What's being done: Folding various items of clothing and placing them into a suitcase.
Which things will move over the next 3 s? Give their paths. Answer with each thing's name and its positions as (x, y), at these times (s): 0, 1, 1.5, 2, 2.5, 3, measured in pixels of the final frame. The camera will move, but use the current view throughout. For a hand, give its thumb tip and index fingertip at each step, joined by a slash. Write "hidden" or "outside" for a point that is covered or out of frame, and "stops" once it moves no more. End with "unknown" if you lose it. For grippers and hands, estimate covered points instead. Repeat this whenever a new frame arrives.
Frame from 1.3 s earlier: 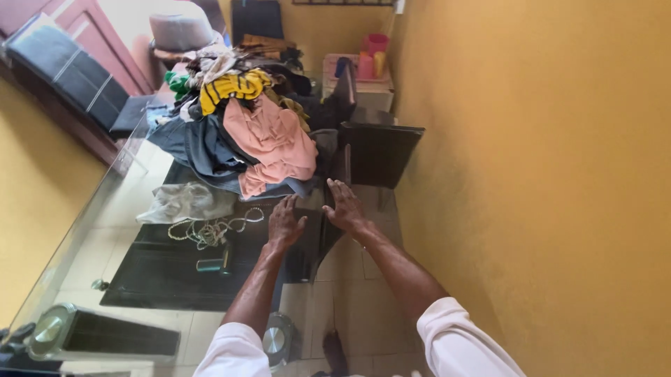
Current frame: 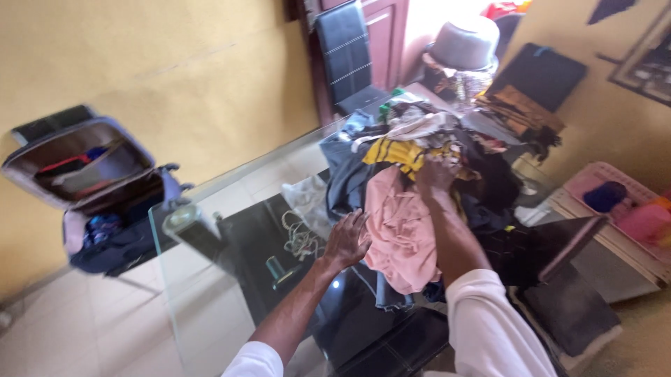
yellow striped polo shirt: (404, 155) (337, 202) (213, 278) (181, 326) (174, 266) outside
left hand: (370, 241)/(367, 212) (332, 232)/(327, 214) (140, 238)/(148, 227) (105, 291)/(105, 271) outside outside
right hand: (424, 165)/(427, 160) (358, 27)/(368, 24) (297, 114)/(288, 109) (286, 223)/(273, 204) (330, 135)/(319, 122) (343, 219)/(342, 209)

